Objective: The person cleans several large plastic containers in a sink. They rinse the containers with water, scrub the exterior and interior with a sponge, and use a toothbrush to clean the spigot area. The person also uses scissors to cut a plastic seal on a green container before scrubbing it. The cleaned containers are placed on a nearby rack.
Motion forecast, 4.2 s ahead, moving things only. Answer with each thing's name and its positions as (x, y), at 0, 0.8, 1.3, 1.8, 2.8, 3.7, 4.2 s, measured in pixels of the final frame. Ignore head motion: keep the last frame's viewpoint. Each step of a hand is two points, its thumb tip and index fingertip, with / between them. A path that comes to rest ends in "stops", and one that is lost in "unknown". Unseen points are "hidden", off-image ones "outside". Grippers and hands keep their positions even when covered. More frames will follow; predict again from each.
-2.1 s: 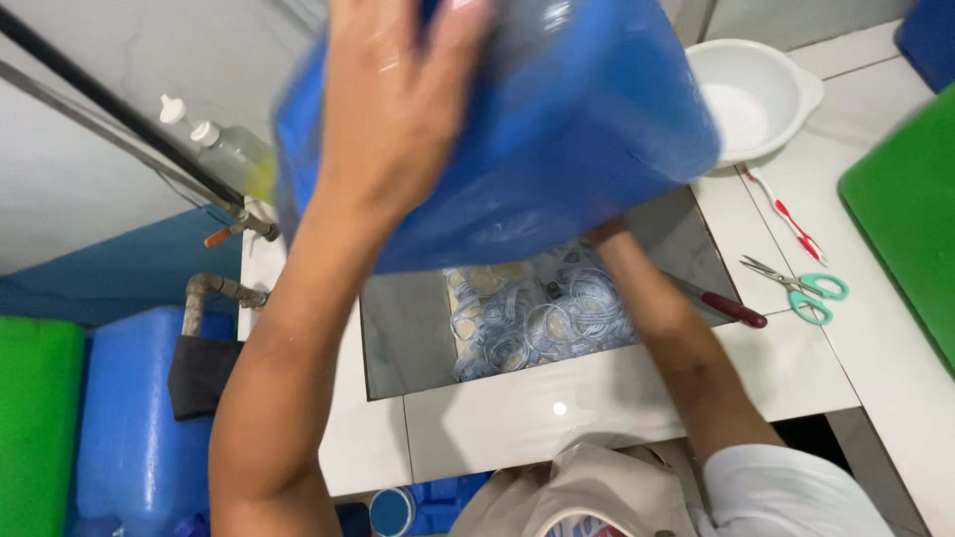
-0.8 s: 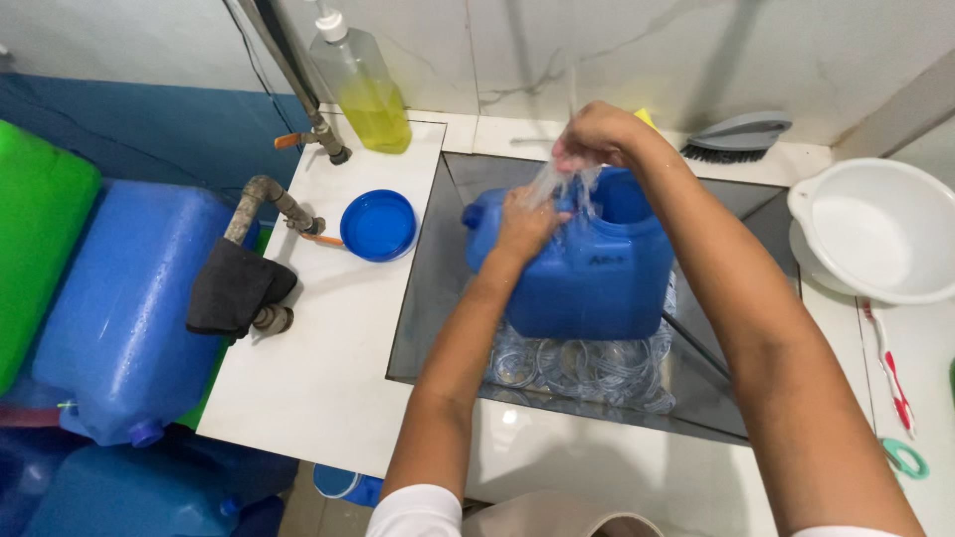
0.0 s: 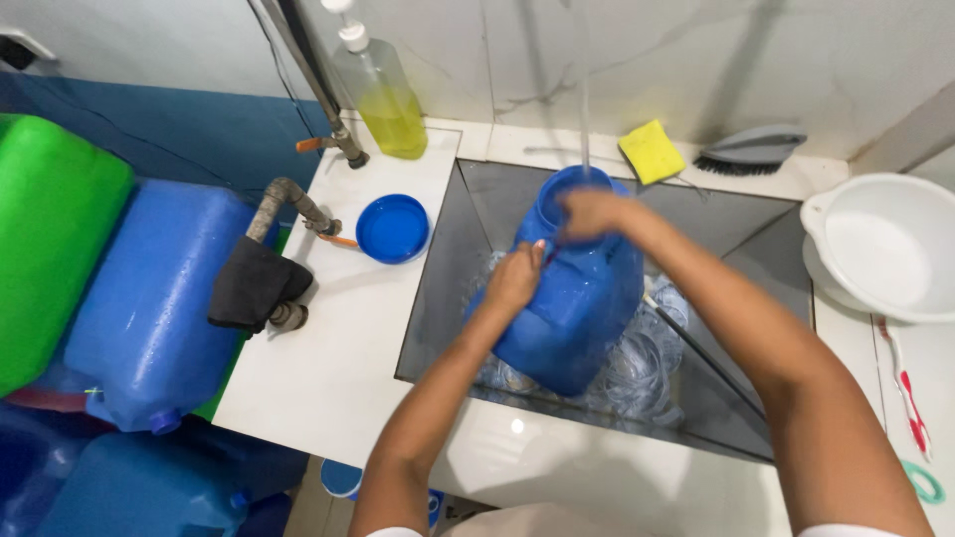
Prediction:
large blue jerrycan marked ARBY: (567, 291) (503, 189) (489, 196) (501, 215) (725, 214) (716, 229) (708, 232)
orange valve lever: (340, 242) (340, 242) (340, 242) (340, 242) hidden (291, 209) (297, 211)
left hand: (544, 243)/(533, 257) (420, 303)/(452, 298) (339, 312)/(369, 301) (338, 305)/(371, 300) (293, 168)/(297, 174) (310, 197)/(277, 183) (314, 198)/(281, 182)
right hand: (556, 231)/(551, 204) (510, 5)/outside (531, 0)/outside (577, 43)/(598, 28) (639, 271)/(619, 260) (653, 271)/(630, 257) (656, 270)/(634, 255)

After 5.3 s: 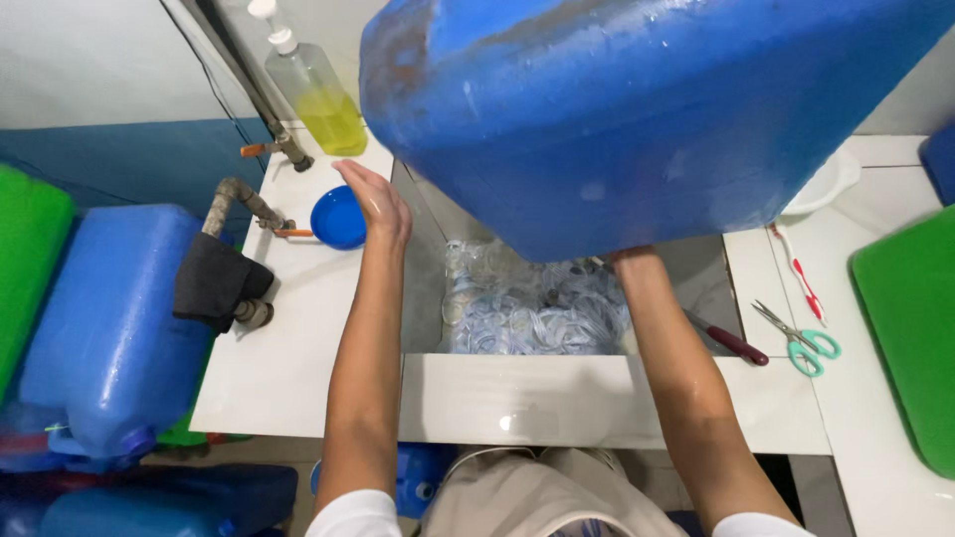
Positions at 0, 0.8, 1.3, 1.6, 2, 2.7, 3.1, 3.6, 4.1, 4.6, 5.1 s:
large blue jerrycan marked ARBY: (627, 104) (569, 234) (558, 248) (551, 245) (539, 283) (510, 296) (437, 275) (413, 276) (462, 262) (495, 284) (545, 262)
round blue screw lid: (340, 218) (340, 218) (340, 218) (340, 218) (340, 218) (519, 157) (523, 142) (503, 133) (491, 152) (556, 205) (666, 157)
left hand: (350, 157)/(383, 131) (475, 190)/(469, 157) (529, 195)/(526, 171) (529, 192)/(522, 170) (498, 284)/(500, 259) (464, 290)/(454, 277) (370, 243)/(348, 249) (351, 234)/(323, 248) (411, 236)/(393, 242) (456, 248)/(444, 256) (530, 253)/(511, 238)
right hand: (606, 153)/(575, 146) (613, 202)/(611, 162) (490, 129)/(495, 140) (489, 129)/(485, 137) (384, 223)/(353, 214) (525, 193)/(507, 191) (517, 198)/(504, 188) (520, 185)/(505, 180) (511, 193)/(497, 180) (536, 177)/(547, 163) (690, 144)/(661, 151)

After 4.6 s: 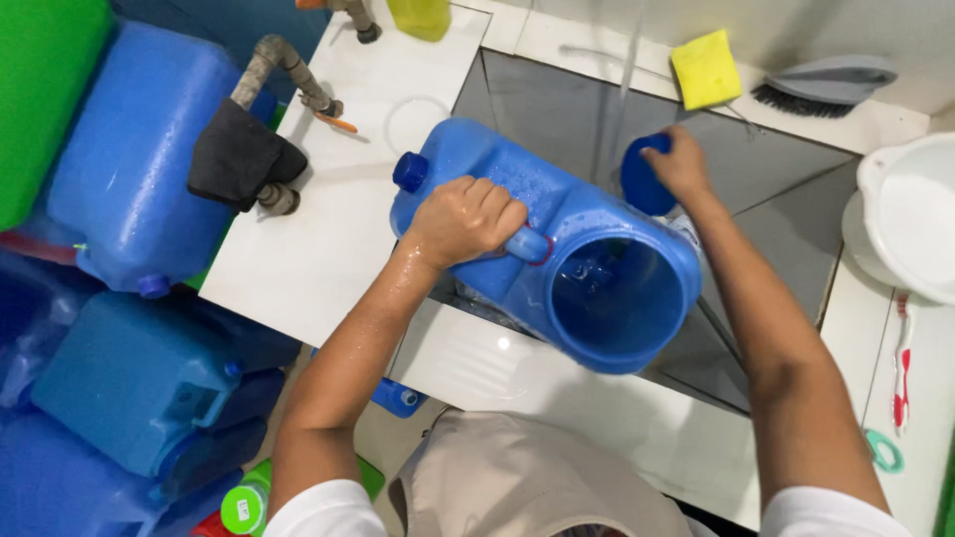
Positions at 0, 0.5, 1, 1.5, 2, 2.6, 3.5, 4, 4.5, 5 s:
large blue jerrycan marked ARBY: (545, 246) (608, 232) (543, 265) (543, 265) (543, 265) (543, 265) (555, 254) (647, 266) (651, 260) (621, 244)
round blue screw lid: (649, 175) (820, 170) (721, 165) (737, 226) (751, 265) (766, 229) (607, 256) (763, 248) (770, 247) (739, 228)
clear round inner lid: (418, 125) (418, 125) (418, 125) (632, 137) (627, 162) (707, 231) hidden hidden hidden hidden
left hand: (514, 211)/(498, 218) (597, 231)/(581, 205) (478, 174)/(472, 155) (642, 116)/(630, 114) (647, 127)/(638, 128) (686, 221)/(697, 217) (531, 267)/(521, 242) (658, 277)/(648, 256) (667, 263)/(661, 249) (640, 240)/(634, 219)
right hand: (640, 136)/(660, 121) (864, 167)/(818, 160) (782, 155)/(774, 143) (804, 212)/(798, 195) (816, 253)/(812, 237) (809, 224)/(764, 212) (620, 234)/(619, 198) (709, 235)/(769, 194) (705, 247)/(747, 193) (695, 276)/(708, 212)

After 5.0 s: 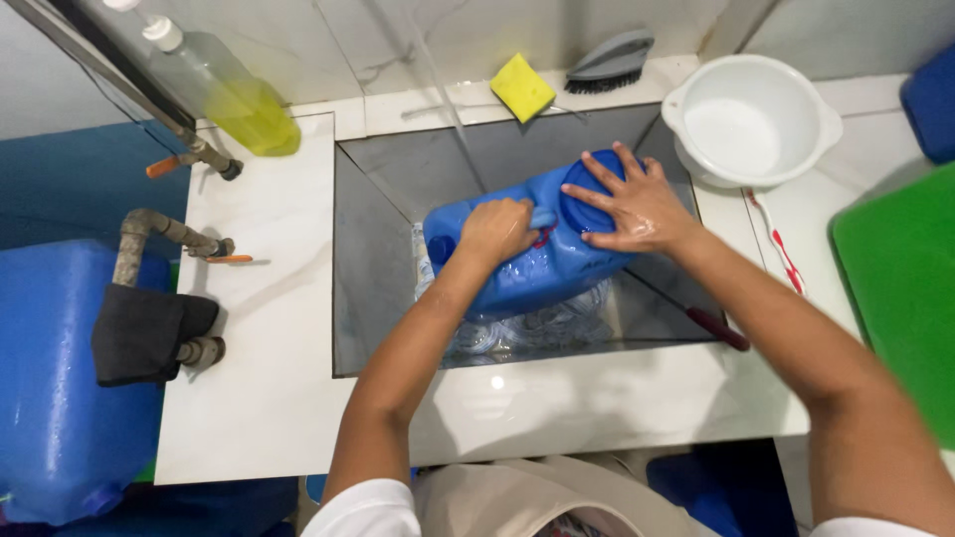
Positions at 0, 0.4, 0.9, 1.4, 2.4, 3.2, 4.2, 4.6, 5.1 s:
large blue jerrycan marked ARBY: (530, 246) (491, 266) (476, 243) (461, 259) (299, 286) (332, 253) (304, 255) (337, 244) (378, 243)
round blue screw lid: (600, 191) (517, 205) (443, 167) (482, 226) (43, 307) (86, 239) (38, 246) (97, 240) (180, 230)
red and white toothbrush: (776, 242) (776, 242) (776, 242) (776, 242) (776, 242) (608, 217) (537, 206) (588, 195) (610, 212)
left hand: (533, 235)/(520, 221) (467, 257)/(451, 234) (428, 221)/(410, 212) (421, 253)/(406, 244) (136, 321)/(91, 308) (155, 255)/(144, 239) (141, 255)/(127, 237) (160, 257)/(142, 245) (187, 254)/(194, 261)
right hand: (588, 243)/(569, 189) (480, 177)/(494, 149) (438, 119)/(430, 135) (431, 122)/(434, 132) (637, 196)/(639, 197) (593, 225)/(579, 203) (533, 205)/(524, 193) (582, 206)/(566, 188) (607, 217)/(586, 200)

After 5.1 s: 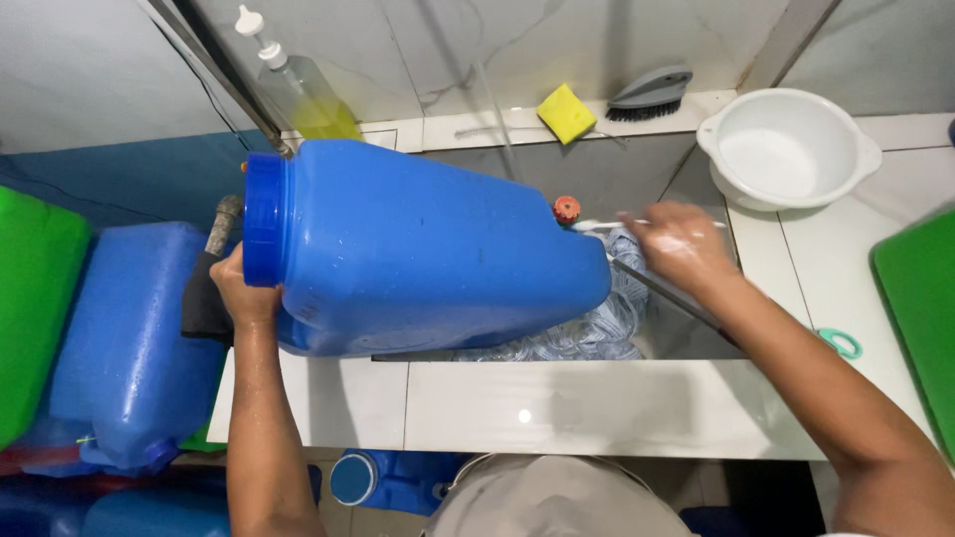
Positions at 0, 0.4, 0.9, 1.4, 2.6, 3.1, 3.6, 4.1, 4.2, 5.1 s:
large blue jerrycan marked ARBY: (425, 251) (433, 257) (435, 261) (429, 268) (397, 272) (429, 237) (384, 221) outside outside outside
round blue screw lid: (264, 219) (281, 225) (285, 221) (275, 227) (210, 239) (333, 174) (252, 164) outside outside outside
red and white toothbrush: (645, 224) (651, 204) (652, 198) (615, 228) (603, 265) (794, 275) hidden hidden hidden hidden
left hand: (267, 239)/(271, 247) (279, 238)/(278, 243) (282, 237)/(279, 243) (276, 235)/(279, 240) (245, 251)/(239, 250) (346, 256)/(329, 252) (282, 278)/(261, 268) outside outside outside
right hand: (642, 232)/(622, 214) (644, 222)/(620, 207) (634, 223)/(618, 210) (617, 242)/(615, 235) (600, 263)/(588, 256) (787, 273)/(790, 270) (614, 201)/(613, 191) (333, 260)/(320, 261) (244, 368)/(234, 373) outside

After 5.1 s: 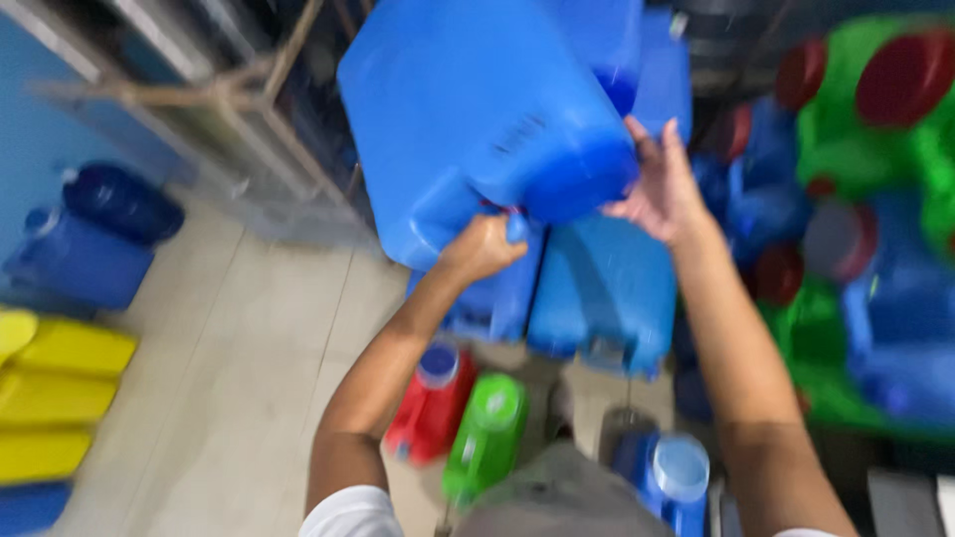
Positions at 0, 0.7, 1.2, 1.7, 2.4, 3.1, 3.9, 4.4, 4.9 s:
large blue jerrycan marked ARBY: (477, 127) outside outside outside hidden hidden hidden hidden hidden
round blue screw lid: (579, 179) (631, 56) (615, 42) (616, 33) hidden hidden hidden hidden hidden
blue jerrycan with white-rimmed lid: (664, 480) (664, 480) (664, 480) (664, 480) (664, 480) (672, 513) (693, 441) outside outside
left hand: (523, 242)/(512, 239) (557, 75)/(553, 63) (543, 59)/(545, 38) (548, 55)/(556, 13) (552, 221)/(564, 193) (703, 522)/(691, 519) outside/(727, 522) unknown
right hand: (670, 128)/(618, 131) (683, 18)/(646, 13) outside/(628, 4) outside/(671, 10) (690, 252)/(696, 229) outside outside outside outside

